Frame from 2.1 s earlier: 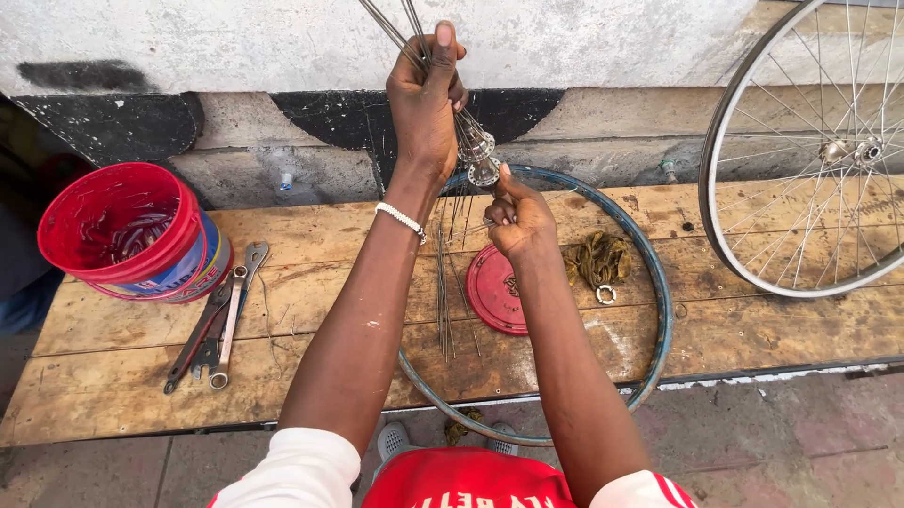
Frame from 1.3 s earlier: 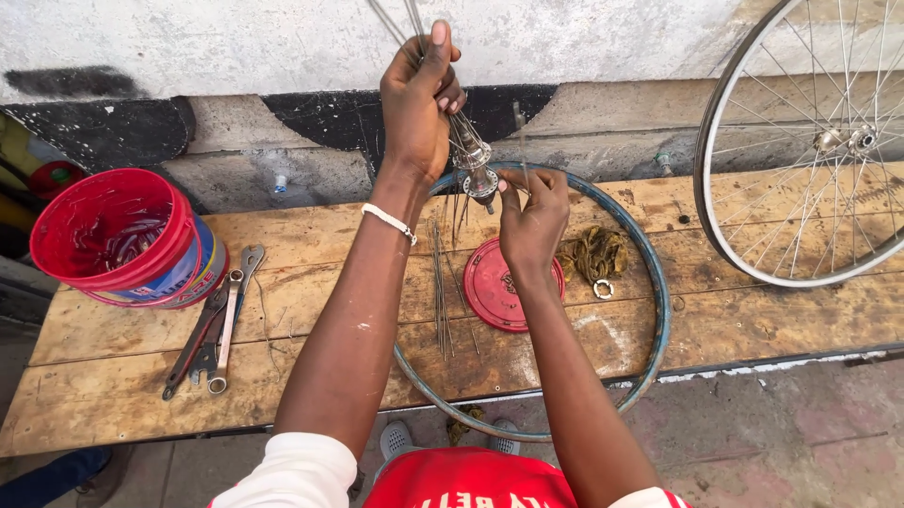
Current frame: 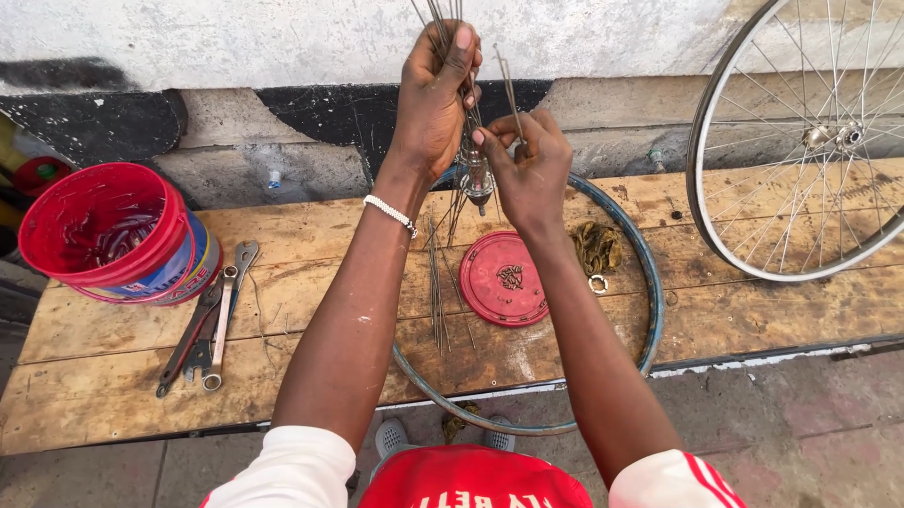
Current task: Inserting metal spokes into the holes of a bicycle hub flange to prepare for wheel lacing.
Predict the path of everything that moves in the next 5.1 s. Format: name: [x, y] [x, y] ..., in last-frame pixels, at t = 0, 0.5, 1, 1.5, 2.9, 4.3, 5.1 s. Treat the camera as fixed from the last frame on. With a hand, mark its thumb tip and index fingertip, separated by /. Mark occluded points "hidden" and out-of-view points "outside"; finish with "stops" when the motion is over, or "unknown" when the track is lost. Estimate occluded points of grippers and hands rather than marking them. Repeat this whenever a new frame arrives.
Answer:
thin metal spoke: [516, 120] [526, 81] [515, 42] [541, 90] [514, 107] [507, 131] [510, 132]
thin metal spoke: [511, 116] [522, 81] hidden hidden [518, 111] [548, 76] [516, 69]
left hand: [468, 36]/[471, 42] [446, 25]/[511, 44] [478, 36]/[497, 53] [484, 45]/[491, 81] [517, 48]/[507, 60] [512, 51]/[501, 80] [515, 51]/[510, 78]
right hand: [475, 130]/[489, 139] [482, 69]/[487, 76] [502, 33]/[502, 42] [544, 38]/[529, 56] [510, 77]/[513, 81] [565, 44]/[563, 46] [512, 62]/[517, 75]

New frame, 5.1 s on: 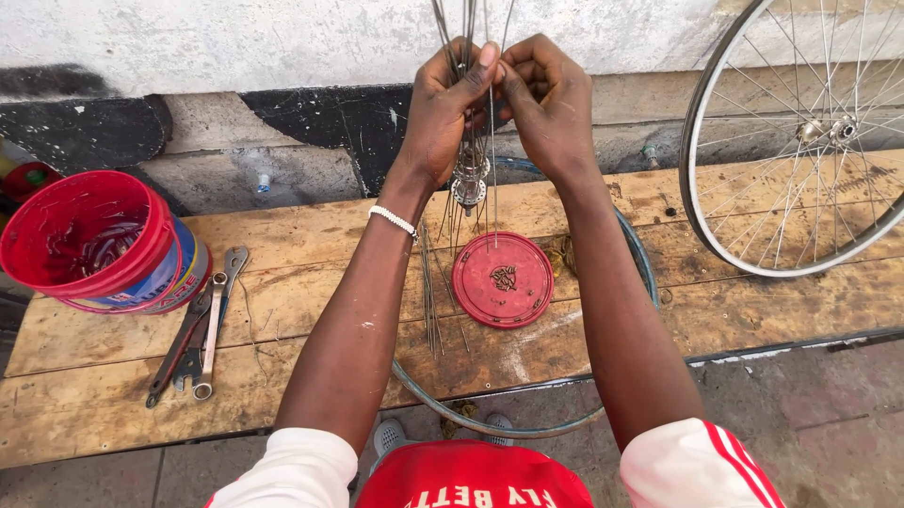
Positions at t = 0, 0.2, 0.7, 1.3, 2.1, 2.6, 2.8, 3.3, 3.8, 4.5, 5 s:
silver bicycle hub with spokes: [470, 178] [471, 169] [465, 172] [467, 178] [462, 170] [478, 165] [480, 172] [501, 153] [501, 136] [513, 142] [516, 152]
thin metal spoke: [493, 135] [486, 140] [483, 120] [531, 201] [557, 182] [499, 134] [482, 128] [525, 82] [546, 62] [565, 73] [564, 92]
left hand: [495, 53]/[492, 80] [470, 39]/[465, 60] [479, 41]/[467, 64] [403, 53]/[423, 83] [281, 114]/[323, 137] [310, 162]/[345, 168] [329, 168]/[363, 167] [370, 177]/[396, 179] [369, 204]/[399, 203] [499, 179]/[472, 161] [468, 184]/[474, 172]
right hand: [493, 63]/[499, 76] [482, 127]/[484, 128] [505, 148]/[470, 169] [535, 211]/[513, 198] [537, 134]/[545, 147] [486, 184]/[505, 169] [487, 186]/[507, 160] [513, 170]/[524, 142] [510, 145]/[525, 124] [523, 151]/[542, 127] [525, 159]/[542, 136]

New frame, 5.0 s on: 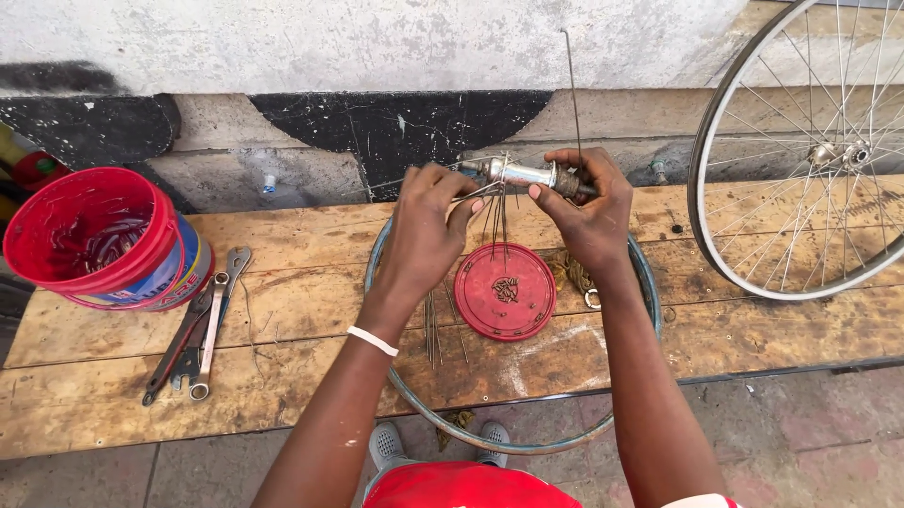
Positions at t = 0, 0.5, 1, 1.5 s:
silver bicycle hub with spokes: [524, 174] [514, 173] [513, 195] [522, 209]
thin metal spoke: [575, 116] [561, 122] [561, 139] [568, 155]
left hand: [474, 204]/[481, 193] [472, 218]/[472, 207] [500, 156]/[483, 185] [523, 182]/[536, 178]
right hand: [532, 182]/[551, 159] [519, 180]/[541, 158] [516, 202]/[533, 172] [528, 217]/[543, 186]

